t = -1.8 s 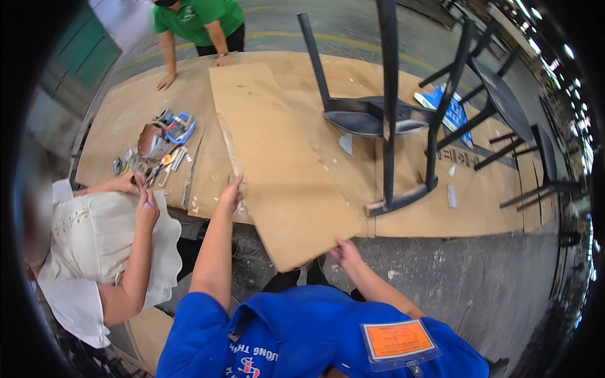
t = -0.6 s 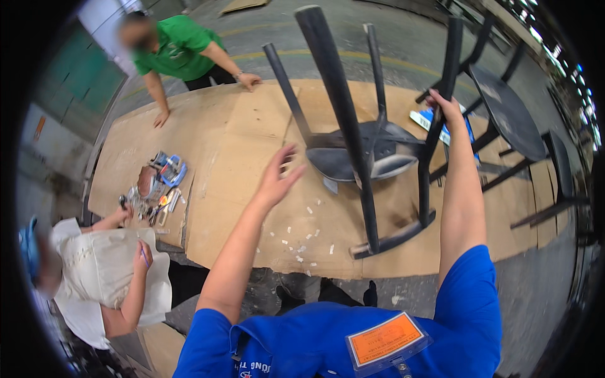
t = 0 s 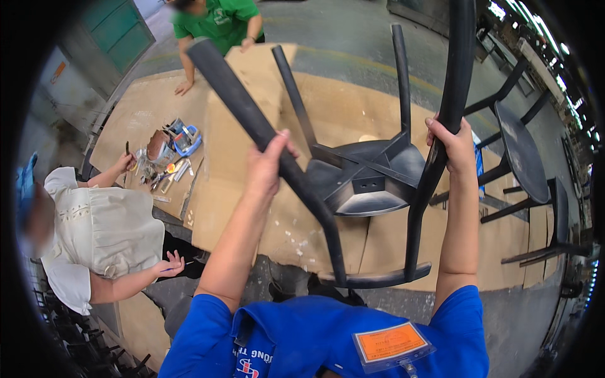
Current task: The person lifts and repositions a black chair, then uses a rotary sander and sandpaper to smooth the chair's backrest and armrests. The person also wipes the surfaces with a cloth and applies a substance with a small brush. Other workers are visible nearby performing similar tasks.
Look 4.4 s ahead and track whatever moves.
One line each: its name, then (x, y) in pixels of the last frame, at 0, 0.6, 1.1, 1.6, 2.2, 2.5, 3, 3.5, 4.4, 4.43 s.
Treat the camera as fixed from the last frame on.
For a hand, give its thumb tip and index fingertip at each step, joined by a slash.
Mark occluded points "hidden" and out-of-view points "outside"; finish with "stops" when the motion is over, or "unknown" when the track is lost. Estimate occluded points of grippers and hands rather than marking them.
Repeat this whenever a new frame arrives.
black wooden chair: (364, 178) (262, 192) (253, 207) (250, 211) (244, 222) (255, 214) (253, 219) (258, 207) stops
left hand: (285, 131)/(284, 137) (160, 176)/(160, 175) (185, 229)/(183, 229) (200, 259)/(194, 254) (221, 302)/(210, 296) (154, 254)/(149, 252) (174, 274)/(160, 267) (227, 375)/(219, 369) unknown
right hand: (428, 120)/(434, 121) (287, 186)/(300, 174) (270, 257)/(277, 255) (273, 290)/(272, 280) (268, 301)/(259, 286) (262, 308)/(260, 300) (265, 300)/(260, 287) (309, 316)/(302, 304) (241, 331)/(239, 324) (239, 334)/(237, 327)

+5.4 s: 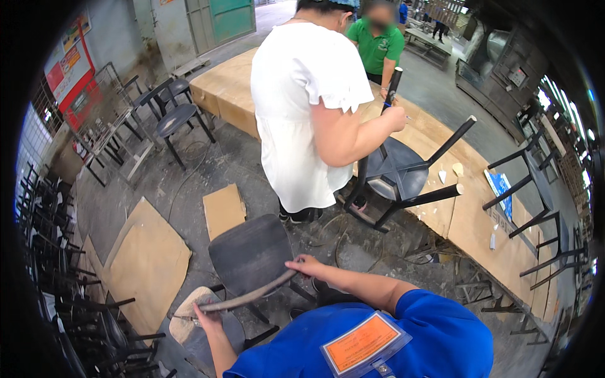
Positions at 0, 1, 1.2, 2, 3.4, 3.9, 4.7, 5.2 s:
black chair with worn, chalk-marked backrest: (251, 257) (230, 219) (221, 211) (194, 157) (188, 123) (198, 117) (162, 96) (185, 36)
left hand: (192, 303)/(199, 300) (147, 233)/(151, 240) (139, 236)/(145, 241) (117, 167)/(123, 172) (114, 130)/(117, 137) (121, 118)/(125, 125) (114, 88)/(119, 87) (144, 0)/(149, 1)
right hand: (287, 265)/(294, 267) (260, 194)/(265, 202) (252, 194)/(255, 197) (217, 155)/(220, 157) (186, 113)/(196, 117) (196, 112)/(208, 115) (179, 61)/(185, 62) outside

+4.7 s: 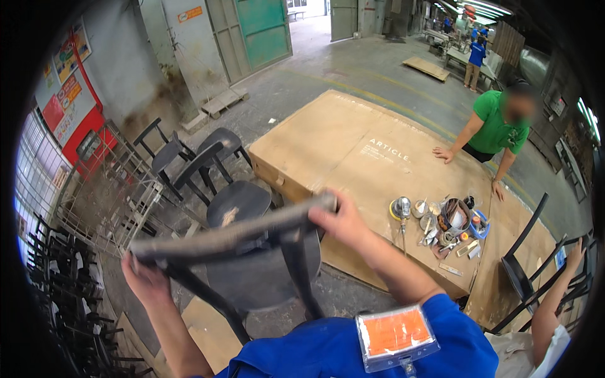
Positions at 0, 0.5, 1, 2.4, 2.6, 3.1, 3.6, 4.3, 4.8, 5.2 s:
black chair with worn, chalk-marked backrest: (260, 265) (288, 101) (344, 71) (352, 65) (365, 81) (365, 81) (371, 82) (381, 92) stops
rotary sander with yellow pad: (401, 209) (401, 209) (401, 209) (401, 209) (401, 209) (399, 209) (395, 213) (394, 49) stops
left hand: (125, 251)/(137, 241) outside outside/(269, 3) (328, 56)/(323, 53) (336, 68)/(332, 65) (331, 69)/(327, 66) (331, 65)/(329, 64) (336, 68)/(332, 66) stops
right hand: (309, 209)/(315, 202) outside/(378, 5) (396, 15)/(398, 22) (419, 35)/(429, 38) (428, 132)/(440, 131) (394, 219)/(399, 206) (390, 219)/(397, 210) (365, 67)/(390, 50) (365, 63)/(390, 46) (365, 62)/(392, 46)

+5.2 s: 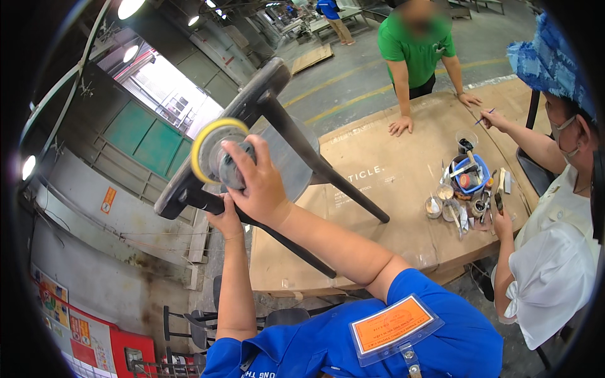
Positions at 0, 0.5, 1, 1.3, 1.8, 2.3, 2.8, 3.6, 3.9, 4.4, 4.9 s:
black chair with worn, chalk-marked backrest: (291, 165) (293, 167) (297, 168) (293, 167) (293, 169) (290, 168) (252, 189) (261, 181) (273, 172) (278, 168) (278, 168)
rotary sander with yellow pad: (225, 155) (227, 151) (232, 142) (226, 157) (224, 158) (221, 157) (227, 150) (328, 228) (399, 253) (423, 237) (422, 237)
left hand: (227, 193)/(222, 196) (227, 194)/(222, 197) (227, 194)/(223, 197) (227, 193)/(222, 196) (230, 193)/(223, 195) (237, 196)/(227, 195) (240, 196)/(229, 197) (240, 196)/(234, 196) (228, 199)/(221, 196) (222, 204)/(217, 202) (227, 204)/(221, 204)
right hand: (234, 183)/(229, 141) (235, 176)/(235, 133) (237, 164)/(246, 121) (234, 184)/(233, 143) (235, 185)/(230, 146) (235, 184)/(227, 147) (241, 172)/(241, 132) (337, 238)/(337, 207) (401, 259)/(402, 238) (420, 244)/(418, 229) (431, 234)/(435, 230)

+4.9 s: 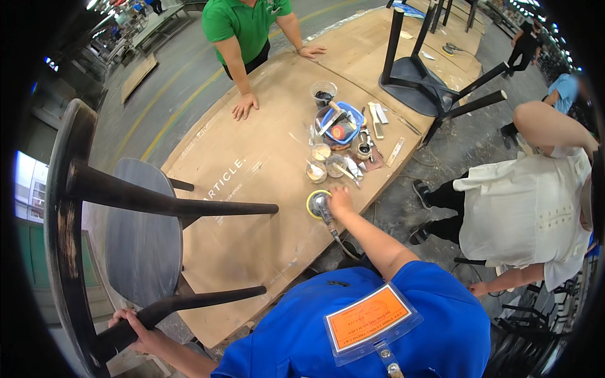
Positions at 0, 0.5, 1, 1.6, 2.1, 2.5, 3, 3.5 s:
black chair with worn, chalk-marked backrest: (142, 234) (145, 225) (145, 227) (143, 230) (140, 230) (146, 224) (147, 226) (138, 221)
thin knife with pale handle: (344, 171) (346, 166) (372, 143) (365, 147) (370, 144) (372, 143) (373, 149) (368, 170)
left hand: (127, 313)/(122, 317) (124, 319)/(121, 323) (122, 317)/(115, 322) (122, 327)/(118, 330) (118, 330)/(115, 329) (121, 320)/(112, 326) (123, 318)/(114, 330) (127, 312)/(117, 317)
right hand: (328, 198)/(329, 192) (339, 165)/(339, 167) (369, 157)/(367, 157) (364, 152)/(365, 153) (370, 157)/(370, 158) (372, 159)/(372, 159) (374, 158)/(376, 155) (362, 178)/(364, 173)

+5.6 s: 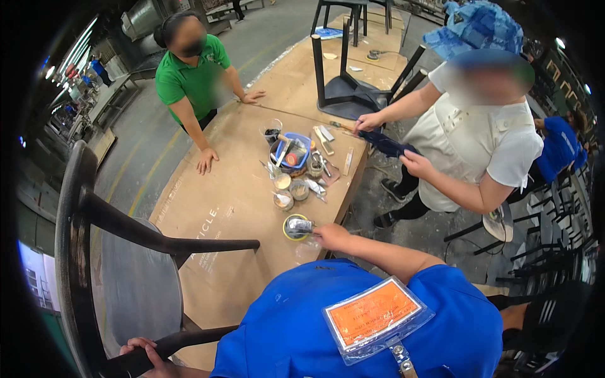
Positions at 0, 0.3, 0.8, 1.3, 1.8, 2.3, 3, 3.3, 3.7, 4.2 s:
black chair with worn, chalk-marked backrest: (137, 283) (133, 275) (133, 260) (127, 294) (112, 290) (117, 262) (118, 264) stops
thin knife with pale handle: (307, 232) (330, 232) (305, 224) (276, 192) (159, 165) (137, 138) (137, 133) (145, 126) (143, 127) (137, 121)
left hand: (146, 344)/(127, 340) (147, 342)/(131, 342) (152, 341)/(129, 336) outside/(128, 336) (111, 241)/(122, 227) (148, 217)/(128, 206) (148, 218)/(128, 205) (147, 219)/(128, 208) (147, 223)/(127, 214) (141, 224)/(123, 213)
right hand: (314, 240)/(314, 237) (335, 244)/(337, 245) (310, 228)/(308, 225) (283, 196)/(280, 195) (188, 161)/(145, 162) (173, 140)/(128, 140) (162, 143)/(121, 141) (160, 142)/(119, 146) (160, 141)/(117, 149) (148, 145)/(107, 147)

